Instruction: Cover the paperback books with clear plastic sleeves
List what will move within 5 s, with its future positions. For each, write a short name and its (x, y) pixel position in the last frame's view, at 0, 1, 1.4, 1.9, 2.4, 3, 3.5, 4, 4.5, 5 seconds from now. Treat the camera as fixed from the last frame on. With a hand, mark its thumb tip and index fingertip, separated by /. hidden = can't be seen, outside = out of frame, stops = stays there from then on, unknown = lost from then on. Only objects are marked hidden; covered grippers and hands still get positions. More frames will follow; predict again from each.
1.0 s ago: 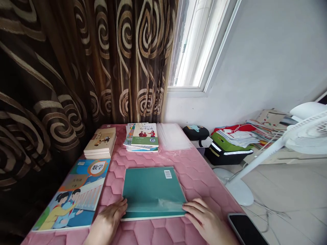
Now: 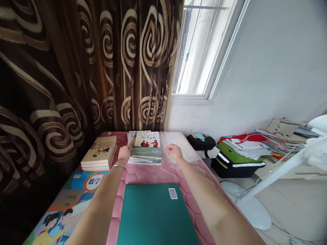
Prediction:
clear plastic book sleeve: (150, 161) (153, 179) (153, 179) (153, 179) (153, 179) (153, 179) (153, 179) (152, 169) (150, 173) (148, 178)
left hand: (133, 149)/(131, 147) outside/(137, 225) outside/(137, 226) outside/(135, 228) (124, 196)/(123, 196) (127, 185)/(127, 186) (127, 178)/(128, 178) (131, 160)/(131, 160) (129, 170)/(131, 166) (131, 181)/(130, 172)
right hand: (168, 149)/(166, 150) outside/(176, 221) outside/(179, 226) (191, 244)/(181, 232) (188, 194)/(184, 193) (144, 196)/(141, 183) (140, 193)/(138, 180) (140, 193)/(136, 180) (139, 197)/(137, 183) (139, 202)/(136, 187)

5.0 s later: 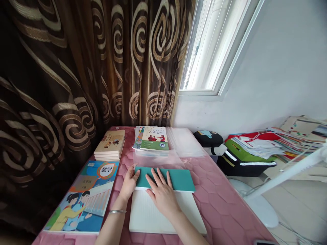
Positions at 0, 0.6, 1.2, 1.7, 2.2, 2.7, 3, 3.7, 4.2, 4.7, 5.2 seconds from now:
clear plastic book sleeve: (162, 162) (159, 157) (162, 155) stops
left hand: (141, 169)/(139, 162) (140, 170)/(138, 163) (139, 170)/(136, 163) (139, 169)/(136, 163) (139, 170)/(136, 163) (138, 170)/(135, 163) (138, 170)/(135, 163) (139, 169)/(136, 163) (140, 169)/(137, 164) (139, 170)/(138, 170) (140, 169)/(136, 175)
right hand: (149, 188)/(145, 176) (180, 167)/(185, 162) (183, 169)/(187, 159) (185, 169)/(185, 159) (185, 169)/(184, 161) (185, 170)/(184, 163) (185, 170)/(185, 165) (185, 170)/(184, 172) (186, 170)/(185, 173) stops

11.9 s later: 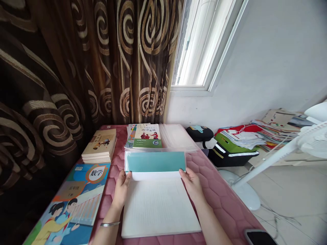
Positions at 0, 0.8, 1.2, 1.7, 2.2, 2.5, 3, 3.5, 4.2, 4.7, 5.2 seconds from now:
teal paperback notebook: (157, 190) (158, 189) (158, 189) (157, 188) (157, 188) (157, 188) (158, 186) (156, 183) (155, 183) (153, 204) (153, 205)
clear plastic book sleeve: (155, 159) (155, 159) (155, 159) (155, 159) (155, 159) (155, 158) (155, 156) (150, 151) (150, 152) (150, 170) (150, 169)
left hand: (131, 171)/(132, 172) (132, 171)/(133, 170) (132, 172)/(133, 169) (132, 171)/(132, 171) (132, 172)/(132, 172) (131, 171)/(131, 172) (130, 171)/(129, 170) (129, 174)/(126, 167) (166, 230)/(171, 214) unknown
right hand: (180, 171)/(178, 174) (180, 171)/(178, 173) (180, 170)/(176, 171) (179, 171)/(176, 169) (179, 170)/(176, 170) (179, 170)/(177, 171) (178, 167)/(176, 169) (169, 156)/(176, 163) (170, 157)/(174, 162) (172, 177)/(177, 184) (173, 178)/(174, 182)

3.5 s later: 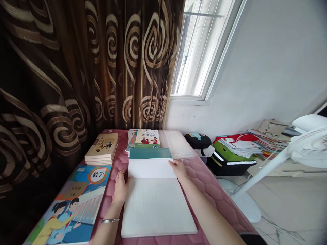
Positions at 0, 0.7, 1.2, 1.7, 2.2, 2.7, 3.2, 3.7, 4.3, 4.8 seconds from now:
teal paperback notebook: (155, 186) (155, 187) (152, 208) (152, 208) (152, 209) (151, 208) (151, 205) stops
clear plastic book sleeve: (151, 154) (151, 155) (149, 173) (150, 172) (150, 175) stops
left hand: (130, 176)/(127, 169) (164, 232)/(169, 216) unknown
right hand: (169, 160)/(174, 167) (169, 161)/(172, 167) (170, 180)/(175, 188) (172, 181)/(172, 186) (173, 182)/(174, 175) (175, 182)/(172, 177) (154, 188)/(159, 179) (156, 190)/(160, 179) (150, 173)/(154, 167) (160, 175)/(165, 168)

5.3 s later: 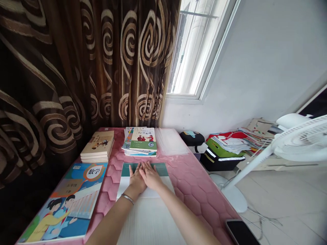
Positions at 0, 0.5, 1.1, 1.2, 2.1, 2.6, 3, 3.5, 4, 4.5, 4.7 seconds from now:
left hand: (147, 176)/(147, 165) (131, 172)/(127, 163) (146, 175)/(147, 165) (146, 175)/(146, 165) (123, 188)/(123, 181) (123, 188)/(123, 181) (124, 189)/(124, 181) (124, 189)/(124, 182) (123, 188)/(123, 181) (123, 187)/(123, 180) (144, 189)/(147, 177)
right hand: (142, 169)/(144, 162) (157, 169)/(161, 163) (145, 168)/(149, 162) (141, 170)/(144, 164) (131, 175)/(136, 168) (123, 164)/(130, 162) (121, 174)/(127, 170) (122, 177)/(126, 172) (122, 166)/(127, 160) (162, 184)/(164, 175) (163, 182)/(163, 175)

